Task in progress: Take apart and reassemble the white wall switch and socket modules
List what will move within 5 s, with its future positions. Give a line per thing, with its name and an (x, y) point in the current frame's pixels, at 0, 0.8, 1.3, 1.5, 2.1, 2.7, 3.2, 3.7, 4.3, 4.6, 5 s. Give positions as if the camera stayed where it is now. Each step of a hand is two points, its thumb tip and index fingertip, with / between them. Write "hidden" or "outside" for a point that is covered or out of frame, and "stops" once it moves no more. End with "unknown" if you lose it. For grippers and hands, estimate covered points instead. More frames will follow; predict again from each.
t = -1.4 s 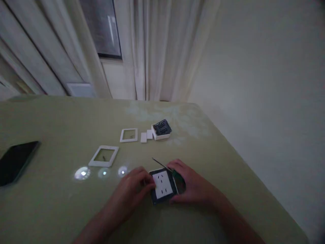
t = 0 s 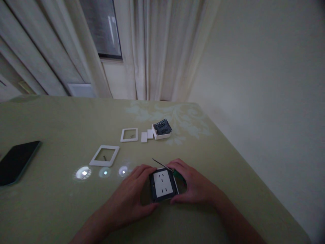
green-handled screwdriver: (173, 171) (173, 171) (173, 172) (172, 172) (173, 170) (176, 172) (177, 171) (178, 167) (181, 166) stops
black and white socket module: (163, 184) (163, 185) (164, 185) (164, 185) (164, 184) (166, 183) (166, 181) (165, 175) (165, 175) stops
left hand: (153, 202)/(159, 173) (149, 181)/(153, 176) (152, 177)/(154, 177) (152, 177)/(155, 176) (155, 203)/(161, 172) (155, 199)/(161, 169) (156, 198)/(162, 174) (153, 180)/(161, 175) (158, 174)/(163, 174) (161, 179)/(164, 173) (159, 177)/(162, 172)
right hand: (170, 205)/(164, 170) (173, 203)/(165, 168) (172, 204)/(164, 168) (171, 205)/(165, 167) (170, 204)/(166, 169) (173, 204)/(169, 170) (171, 194)/(171, 170) (172, 170)/(173, 170) (173, 169)/(178, 174) stops

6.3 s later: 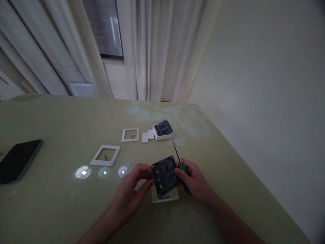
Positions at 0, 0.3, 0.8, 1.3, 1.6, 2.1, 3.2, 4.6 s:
green-handled screwdriver: (181, 165) (181, 165) (190, 172) (189, 170) (187, 163) (183, 168) (176, 178) (177, 186)
black and white socket module: (166, 176) (166, 176) (167, 171) (166, 172) (166, 172) (167, 177) (164, 187) (163, 185)
white socket mounting box: (166, 197) (166, 197) (166, 197) (166, 197) (166, 197) (166, 197) (166, 197) (164, 189)
small metal screw: hidden hidden (144, 165) (151, 172) stops
left hand: (152, 179)/(153, 176) (153, 179)/(153, 177) (148, 165)/(150, 169) (155, 174)/(157, 176) (157, 178)/(159, 178) (154, 175)/(156, 175) (154, 174)/(156, 174) (151, 175)/(156, 174)
right hand: (174, 168)/(177, 172) (174, 168)/(176, 171) (181, 171)/(180, 169) (181, 170)/(175, 168) (177, 172)/(173, 162) (172, 197)/(171, 168) (171, 206)/(169, 181) (170, 209)/(166, 174)

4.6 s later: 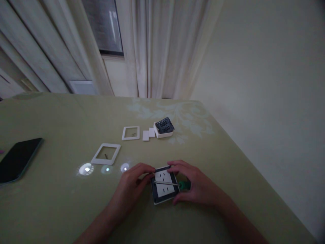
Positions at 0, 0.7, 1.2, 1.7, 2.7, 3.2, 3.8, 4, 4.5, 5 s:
green-handled screwdriver: (179, 185) (178, 186) (178, 186) (179, 185) (187, 165) stops
small metal screw: (153, 174) (153, 175) (153, 176) (153, 171) (156, 185) (157, 187) (158, 189) (158, 189) (158, 190) (158, 192)
left hand: (152, 174)/(157, 173) (150, 176)/(155, 176) (152, 176)/(155, 178) (148, 171)/(157, 169) (154, 187)/(159, 189) (155, 189)/(159, 192) (156, 189)/(158, 193) (155, 188)/(158, 193) (155, 191)/(159, 195) (156, 194)/(159, 196)
right hand: (172, 209)/(167, 173) (173, 214)/(166, 174) (173, 213)/(167, 175) (175, 218)/(165, 166) (178, 175)/(176, 157) stops

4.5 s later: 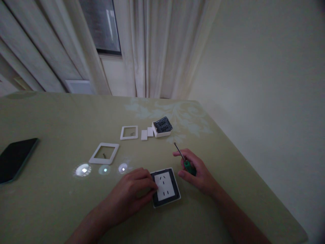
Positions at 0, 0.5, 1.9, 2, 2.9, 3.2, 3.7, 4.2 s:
green-handled screwdriver: (185, 162) (186, 161) (180, 155) (178, 156) (163, 151) (159, 153) (159, 154) (156, 157)
black and white socket module: (165, 186) (165, 186) (165, 186) (165, 184) (157, 173) stops
white socket mounting box: (166, 191) (166, 191) (166, 191) (166, 189) (158, 177) stops
left hand: (154, 189)/(157, 193) (154, 192)/(158, 194) (161, 210)/(163, 168) (158, 203)/(163, 170) (152, 185)/(153, 158) (153, 185)/(154, 160) (153, 186)/(154, 159) (153, 185)/(154, 161)
right hand: (177, 172)/(174, 156) (177, 172)/(174, 155) (183, 163)/(178, 145) (182, 161)/(180, 148) (153, 146)/(156, 136) (149, 149)/(152, 140) (153, 146)/(156, 138) (145, 154)/(144, 148)

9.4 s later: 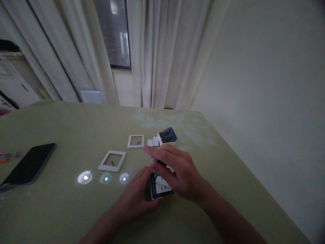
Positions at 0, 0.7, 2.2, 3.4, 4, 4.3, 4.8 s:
green-handled screwdriver: (157, 166) (157, 165) (161, 163) (159, 164) (184, 157) (181, 161) (182, 159)
black and white socket module: (162, 185) (163, 184) (161, 181) (163, 182) (167, 194) stops
white socket mounting box: (162, 189) (164, 188) (162, 186) (163, 186) (167, 198) stops
left hand: (158, 196)/(161, 172) (159, 197)/(160, 173) (157, 195)/(159, 171) (160, 195)/(161, 172) (133, 161)/(131, 162) (112, 161)/(112, 166) (118, 157)/(118, 157)
right hand: (154, 166)/(144, 149) (157, 165)/(148, 150) (156, 167)/(156, 153) (151, 171)/(153, 156) (196, 155)/(201, 159) (194, 157)/(197, 162) (195, 155)/(196, 160)

